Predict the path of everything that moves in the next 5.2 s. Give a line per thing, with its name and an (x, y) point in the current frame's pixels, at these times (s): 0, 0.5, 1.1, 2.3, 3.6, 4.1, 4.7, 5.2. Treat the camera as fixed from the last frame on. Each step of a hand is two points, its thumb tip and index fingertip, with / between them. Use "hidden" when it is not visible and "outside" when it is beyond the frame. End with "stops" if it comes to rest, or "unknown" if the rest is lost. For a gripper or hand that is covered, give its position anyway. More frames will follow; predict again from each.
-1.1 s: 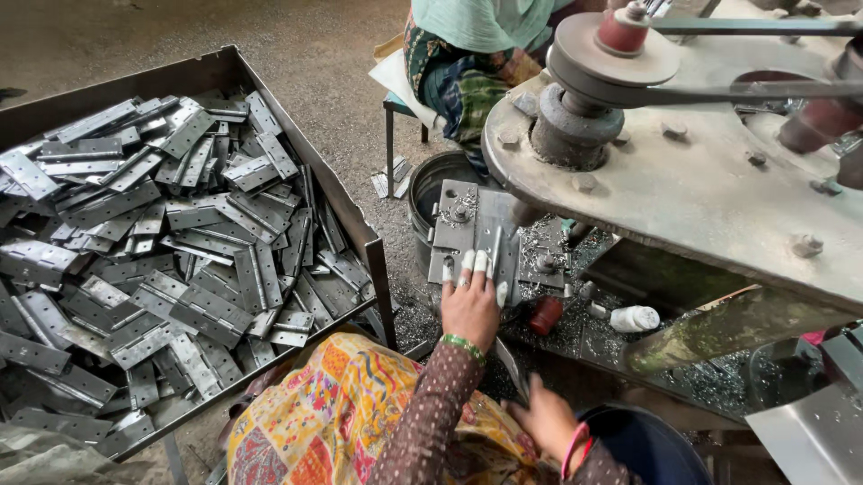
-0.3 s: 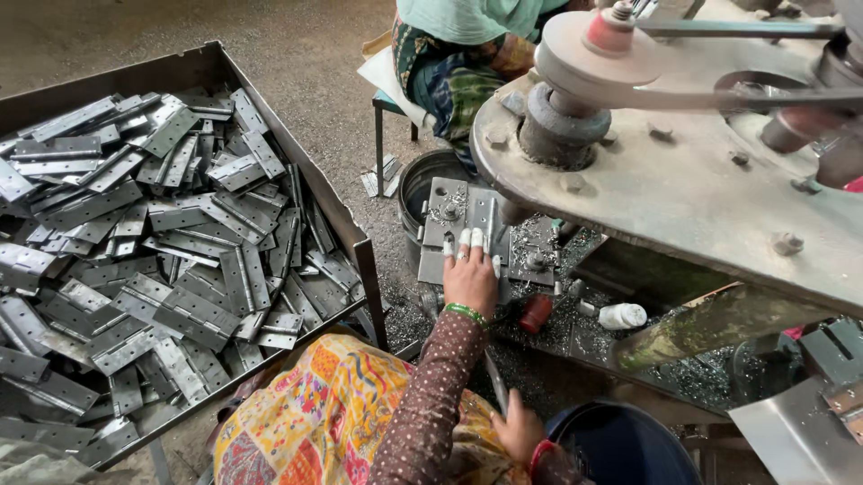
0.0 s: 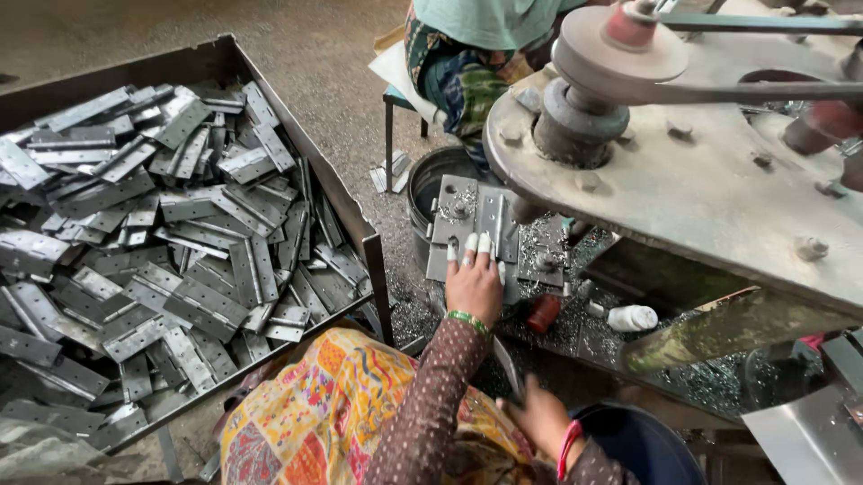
steel hinge: (498, 225) (489, 207) (496, 212) (496, 212) hidden hidden hidden hidden
steel hinge: (252, 271) (252, 271) (246, 257) (491, 271) (494, 235) (491, 235) (496, 227) (495, 227)
curved metal lever handle: (511, 373) (504, 376) (533, 366) (511, 368) (512, 369) (504, 379) (507, 368) (506, 371)
left hand: (490, 273)/(487, 261) (477, 261)/(476, 248) (257, 267)/(229, 258) (506, 305)/(478, 274) (488, 273)/(483, 249) (487, 277)/(481, 262) (488, 271)/(486, 253) (487, 277)/(486, 250)

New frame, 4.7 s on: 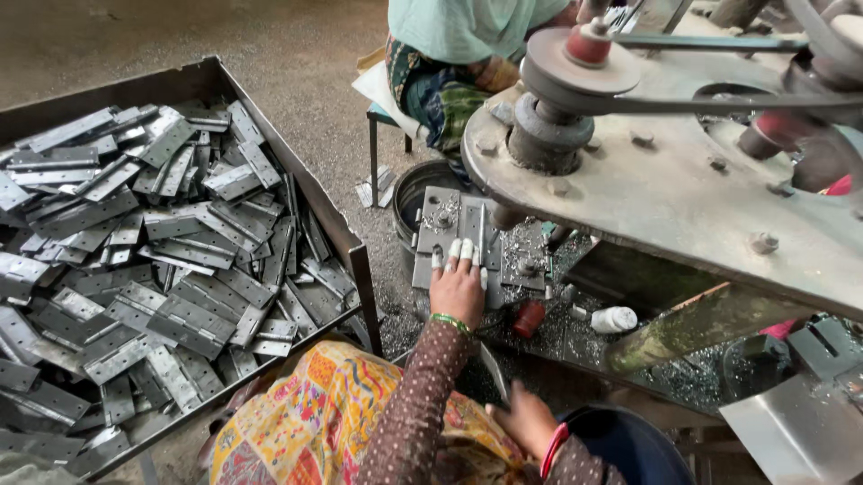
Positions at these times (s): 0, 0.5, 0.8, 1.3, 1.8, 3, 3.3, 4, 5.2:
steel hinge: (480, 234) (479, 235) (482, 233) (480, 219) (479, 261) (482, 272) (473, 259) (479, 249) (480, 236)
left hand: (474, 278)/(472, 260) (473, 283)/(472, 257) (478, 283)/(475, 255) (470, 253)/(471, 235) (470, 314)/(470, 286) (497, 297)/(473, 276) (479, 284)/(468, 266) (473, 284)/(466, 269) (476, 274)/(470, 263)
right hand: (490, 409)/(514, 394) (489, 404)/(512, 386) (482, 408)/(505, 386) (489, 407)/(506, 393) (504, 380)/(518, 364) (495, 406)/(519, 376) (486, 412)/(505, 391) stops

